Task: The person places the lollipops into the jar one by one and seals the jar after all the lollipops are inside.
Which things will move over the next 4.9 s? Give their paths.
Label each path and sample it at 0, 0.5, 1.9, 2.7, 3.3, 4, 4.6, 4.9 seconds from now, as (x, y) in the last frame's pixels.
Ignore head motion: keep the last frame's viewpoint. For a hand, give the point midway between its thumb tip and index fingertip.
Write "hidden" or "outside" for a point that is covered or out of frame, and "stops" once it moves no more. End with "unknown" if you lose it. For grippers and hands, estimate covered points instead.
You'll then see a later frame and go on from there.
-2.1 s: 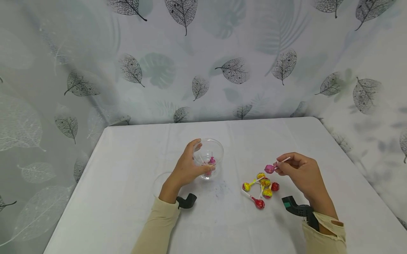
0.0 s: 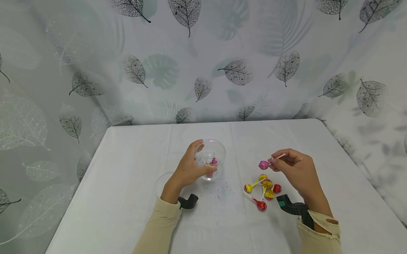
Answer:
pink lollipop: (264, 165) (261, 164) (229, 155) (219, 157) (218, 171) stops
right hand: (273, 158) (270, 157) (238, 150) (226, 153) (268, 155) (276, 176) (278, 183) (277, 188)

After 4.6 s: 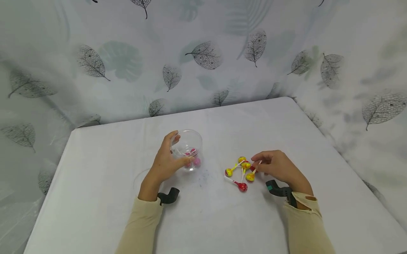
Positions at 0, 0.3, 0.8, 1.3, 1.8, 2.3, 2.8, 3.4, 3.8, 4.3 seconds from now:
yellow and red lollipop: (251, 177) (250, 178) (249, 177) (249, 171) (247, 166) (245, 160) (242, 156) (238, 151) (234, 149) (232, 149)
right hand: (255, 165) (255, 170) (254, 171) (255, 164) (254, 160) (252, 155) (249, 149) (245, 145) (242, 144) (240, 144)

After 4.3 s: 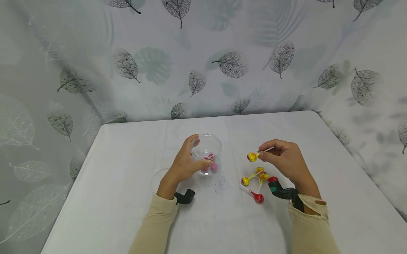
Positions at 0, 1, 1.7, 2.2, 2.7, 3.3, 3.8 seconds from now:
yellow and red lollipop: (252, 157) (243, 153) (235, 149) (226, 148) (218, 147) (213, 149) (207, 160)
right hand: (261, 152) (253, 149) (245, 146) (235, 144) (227, 144) (220, 147) (220, 146)

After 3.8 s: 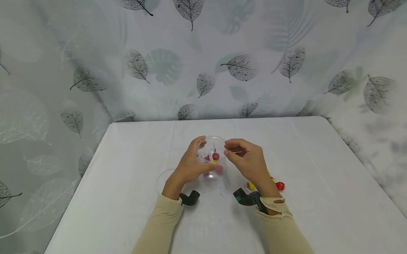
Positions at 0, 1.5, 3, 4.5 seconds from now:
yellow lollipop: (251, 186) (251, 186) (251, 180) (251, 169)
right hand: (227, 148) (265, 159) (261, 178) (262, 168)

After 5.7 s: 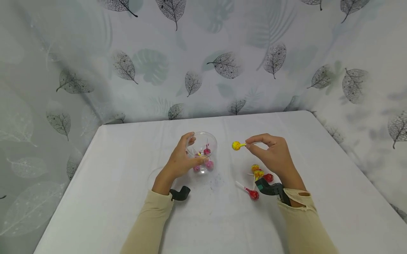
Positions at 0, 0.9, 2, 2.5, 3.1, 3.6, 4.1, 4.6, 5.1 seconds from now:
yellow lollipop: (237, 145) (228, 143) (224, 143) (225, 142) (215, 139) (208, 146) (206, 152) (205, 169) (205, 169)
right hand: (249, 144) (240, 142) (235, 144) (237, 142) (227, 138) (218, 144) (213, 147) (219, 143) (241, 143)

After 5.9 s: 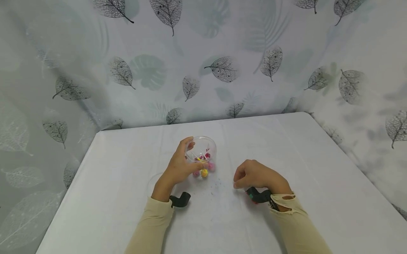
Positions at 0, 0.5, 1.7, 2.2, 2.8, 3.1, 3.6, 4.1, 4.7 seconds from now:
red lollipop: (255, 201) hidden (247, 183) (244, 166) (241, 156) (241, 153) (241, 150) (239, 148) (233, 144)
right hand: (238, 186) (241, 188) (253, 178) (249, 161) (249, 151) (249, 147) (249, 144) (248, 143) (242, 140)

